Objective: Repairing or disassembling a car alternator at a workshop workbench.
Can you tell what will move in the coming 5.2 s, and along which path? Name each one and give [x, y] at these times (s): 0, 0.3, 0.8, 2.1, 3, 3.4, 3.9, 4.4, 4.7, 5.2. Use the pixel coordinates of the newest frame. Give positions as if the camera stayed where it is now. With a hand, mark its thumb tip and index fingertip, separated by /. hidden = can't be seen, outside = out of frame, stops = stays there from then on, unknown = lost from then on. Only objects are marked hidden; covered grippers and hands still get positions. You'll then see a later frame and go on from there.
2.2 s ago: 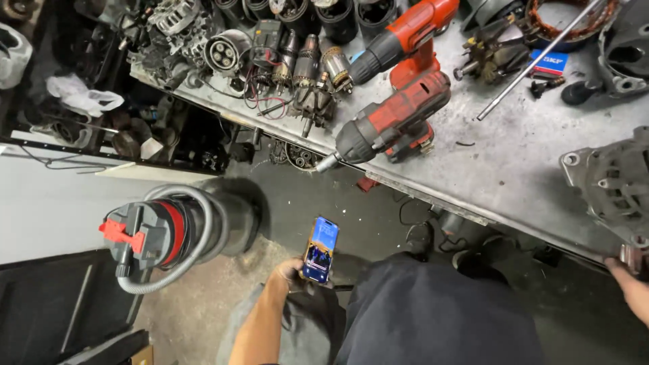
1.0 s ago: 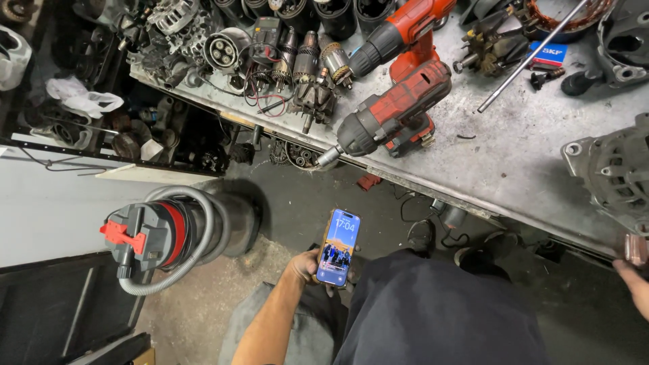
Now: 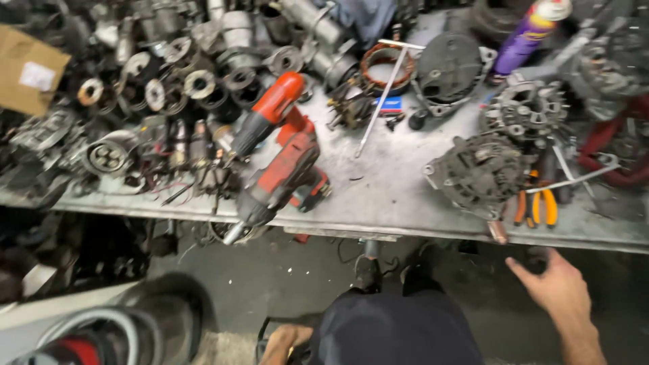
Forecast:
dirty grey alternator without rear cover: [481, 176] [481, 176] [481, 176] [449, 209] [423, 219] [444, 216] [446, 222] [446, 230] [449, 230] [445, 235]
screwdriver with reddish-brown handle: [496, 229] [496, 229] [496, 229] [611, 273] [574, 230] [560, 229] [534, 223] [576, 230] [564, 230] [646, 293]
left hand: [323, 330]/[327, 313] [320, 335]/[322, 319] [310, 311]/[309, 300] [411, 248]/[396, 210] [443, 244]/[407, 189] [459, 246]/[436, 186] [463, 268]/[462, 195] [465, 273]/[474, 207] [466, 278]/[481, 215] [429, 263]/[401, 202]
right hand: [511, 263]/[545, 258] [513, 275]/[535, 268] [503, 293]/[521, 287] [559, 310]/[551, 298] outside/[596, 241] [616, 229]/[560, 241] [534, 227]/[510, 223] [542, 269]/[509, 279] [533, 265]/[507, 273] outside/[610, 339]

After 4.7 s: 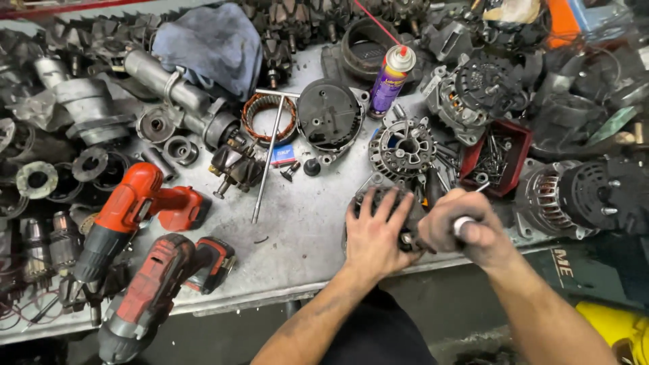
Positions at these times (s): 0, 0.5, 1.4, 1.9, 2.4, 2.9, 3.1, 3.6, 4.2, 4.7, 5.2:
dirty grey alternator without rear cover: [386, 218] [385, 224] [372, 250] [379, 238] [380, 225] [376, 225] [374, 223] [374, 219] [369, 191] [365, 192] [360, 199]
screwdriver with reddish-brown handle: [446, 229] [505, 260] [474, 234] [473, 231] [469, 228] [453, 236] [447, 238] [420, 222] [453, 220] [452, 233] [391, 187]
left hand: [415, 258]/[408, 195] [379, 256]/[333, 206] [341, 265]/[318, 243] [415, 280]/[399, 225] [404, 260]/[399, 227] [405, 255]/[395, 224] [406, 250]/[394, 219] [405, 264]/[383, 207] [397, 218]/[366, 183] [373, 207]/[368, 196] [386, 217]/[358, 196]
right hand: [458, 237]/[443, 247] [575, 266]/[542, 276] [576, 218]/[516, 248] [546, 218]/[501, 243] [547, 221]/[506, 249] [533, 256]/[510, 267] [537, 259]/[515, 270] [496, 222]/[473, 219] [537, 221]/[520, 226] [566, 202]/[550, 209] [543, 134]/[519, 151]

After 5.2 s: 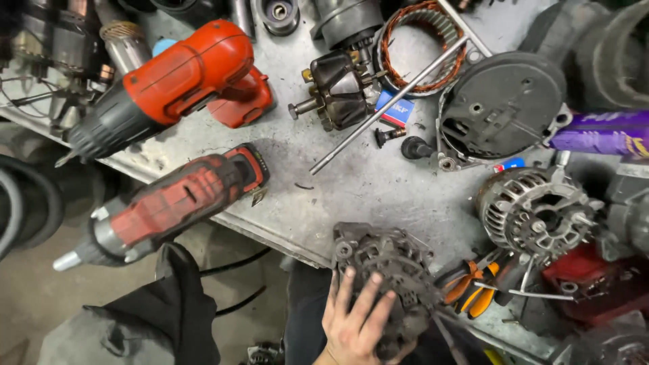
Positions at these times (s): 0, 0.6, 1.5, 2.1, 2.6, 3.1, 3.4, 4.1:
dirty grey alternator without rear cover: [387, 289] [368, 277] [388, 326] [369, 314] [357, 340] [349, 353] [385, 358] [424, 327]
screwdriver with reddish-brown handle: [451, 343] [502, 357] [488, 335] [456, 302] [441, 338] stops
left hand: [409, 331]/[390, 294] [397, 322]/[368, 275] [404, 354]/[403, 328] [410, 342]/[412, 306] [356, 350]/[347, 297] outside/[358, 311] [352, 353]/[349, 330] [312, 350]/[313, 350]
right hand: [638, 354]/[596, 350] outside/[513, 322] [460, 316]/[468, 303] [418, 306]/[425, 287] [445, 312]/[453, 299] [411, 345]/[415, 322] outside/[388, 356] [314, 339]/[326, 324]

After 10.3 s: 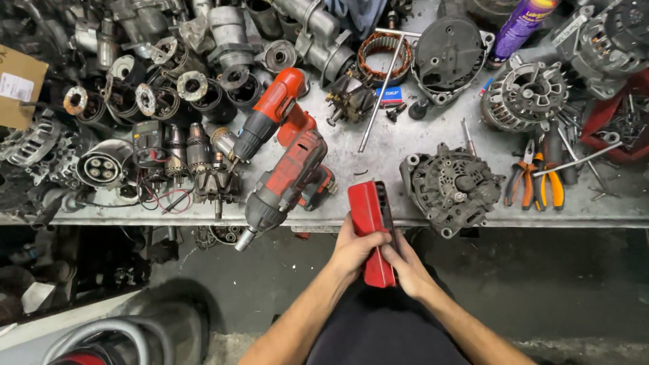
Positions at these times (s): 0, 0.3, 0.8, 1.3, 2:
red impact driver case: [372, 233] [369, 229] [364, 215] [373, 203] [357, 194]
left hand: [386, 236]/[370, 209] [364, 230]/[368, 206] [358, 227]/[362, 216] [357, 198]/[354, 196] [384, 184]/[368, 184]
right hand: [380, 252]/[384, 226] [397, 233]/[383, 228] [389, 224]/[394, 228] [376, 241]/[401, 235] [384, 264]/[395, 252]

